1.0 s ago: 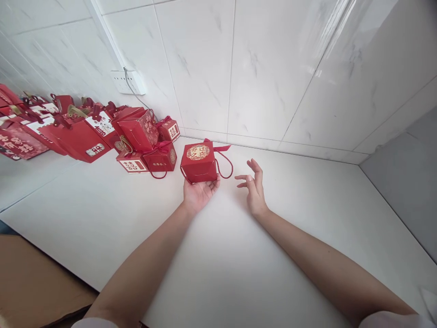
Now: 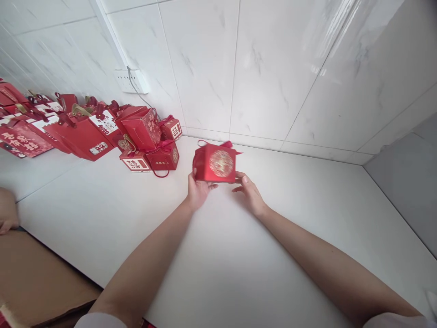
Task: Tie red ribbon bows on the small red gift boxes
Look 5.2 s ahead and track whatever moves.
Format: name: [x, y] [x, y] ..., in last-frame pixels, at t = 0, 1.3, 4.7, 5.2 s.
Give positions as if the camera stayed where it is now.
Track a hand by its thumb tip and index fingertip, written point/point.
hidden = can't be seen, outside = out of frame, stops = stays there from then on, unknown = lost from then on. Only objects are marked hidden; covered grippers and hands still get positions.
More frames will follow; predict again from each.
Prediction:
hexagonal red gift box with gold emblem: [215, 164] [207, 215] hidden hidden
left hand: [196, 169]/[216, 168] [214, 188]/[205, 184] unknown
right hand: [243, 177]/[231, 176] [249, 173]/[237, 179] [236, 181]/[231, 188] [231, 183]/[228, 187]

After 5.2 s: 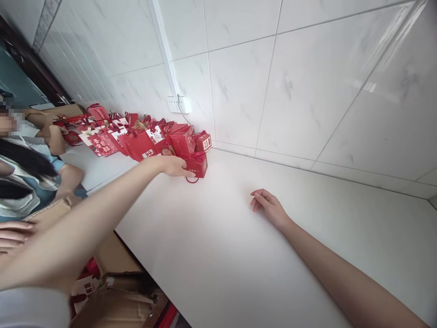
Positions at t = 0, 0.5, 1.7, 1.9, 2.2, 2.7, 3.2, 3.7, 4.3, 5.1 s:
small square red gift box with ribbon bow: [200, 168] [203, 167] [239, 197] [238, 197] [239, 197] [236, 196] [237, 197] [237, 197] [242, 223] [246, 214]
right hand: [256, 193]/[253, 197] [254, 192]/[251, 196] [272, 188]/[257, 194] [265, 193]/[258, 191] [255, 198]/[259, 190] [252, 204]/[252, 206] [234, 226]/[227, 214] [235, 234]/[226, 237] [273, 177]/[271, 185] [263, 213]/[271, 212]

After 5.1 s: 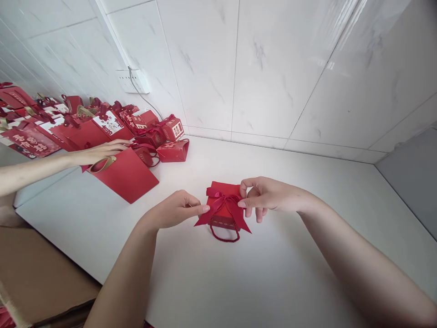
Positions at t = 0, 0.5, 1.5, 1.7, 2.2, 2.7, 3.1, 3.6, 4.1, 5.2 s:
small square red gift box with ribbon bow: [224, 206] [225, 206] [226, 206] [226, 206] [228, 207] [224, 214] [225, 215] [224, 215] [223, 214] [216, 222]
left hand: [210, 210]/[184, 214] [214, 221]/[211, 231] [209, 213]/[204, 230] [207, 213]/[200, 229] [205, 217]/[193, 230] [200, 210]/[197, 213] [228, 203]/[225, 205] [226, 206]/[224, 204] [210, 208]/[206, 206] [209, 197]/[194, 212]
right hand: [239, 207]/[247, 202] [240, 189]/[249, 202] [240, 194]/[247, 205] [240, 190]/[251, 204] [241, 196]/[249, 207] [236, 199]/[242, 205] [233, 201]/[238, 205] [233, 195]/[237, 198] [240, 229]/[257, 237] [244, 229]/[257, 237]

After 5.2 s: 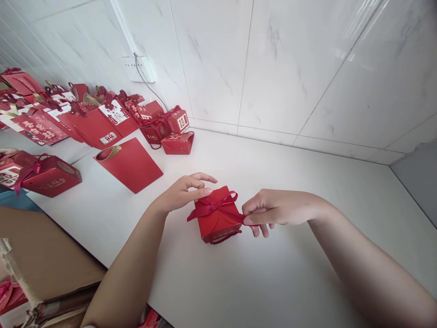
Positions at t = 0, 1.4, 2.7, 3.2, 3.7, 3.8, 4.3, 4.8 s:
small square red gift box with ribbon bow: [218, 215] [221, 214] [229, 216] [230, 217] [231, 218] [230, 219] [230, 217] [235, 224]
left hand: [212, 190]/[197, 204] [200, 210]/[189, 217] unknown
right hand: [247, 224]/[261, 232] [235, 193]/[240, 201] [239, 195]/[247, 203] [242, 195]/[252, 204] [242, 205]/[251, 206] [242, 206]/[252, 206] [239, 193]/[247, 199] [246, 207]/[260, 214]

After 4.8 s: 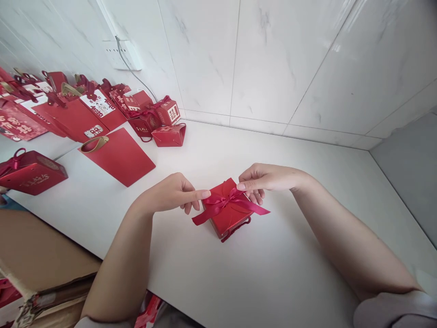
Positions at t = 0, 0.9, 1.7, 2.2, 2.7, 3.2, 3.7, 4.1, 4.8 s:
small square red gift box with ribbon bow: [227, 209] [224, 200] [222, 193] [223, 190] [223, 190] [223, 190] [222, 191] [223, 193] [225, 200]
left hand: [206, 196]/[198, 212] [210, 189]/[193, 197] [207, 182]/[197, 191] [207, 180]/[200, 188] [208, 176]/[206, 189] [209, 186]/[203, 199] [206, 192]/[195, 202] [206, 196]/[195, 204] [232, 189]/[221, 171]
right hand: [238, 191]/[251, 197] [239, 190]/[248, 202] [238, 185]/[247, 196] [241, 183]/[247, 193] [241, 171]/[244, 180] [240, 179]/[243, 180] [237, 180]/[243, 188] [235, 182]/[245, 189] [240, 188]/[247, 192]

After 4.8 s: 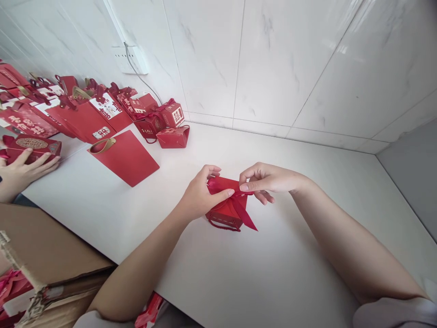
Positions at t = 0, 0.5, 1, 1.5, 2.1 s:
left hand: [234, 191]/[223, 174] [230, 191]/[222, 174] [217, 186]/[218, 187] [215, 178]/[217, 191] [215, 176]/[221, 184]
right hand: [241, 191]/[249, 195] [232, 175]/[236, 181] [222, 205]/[222, 206] [220, 206]/[223, 208] [230, 197]/[222, 203]

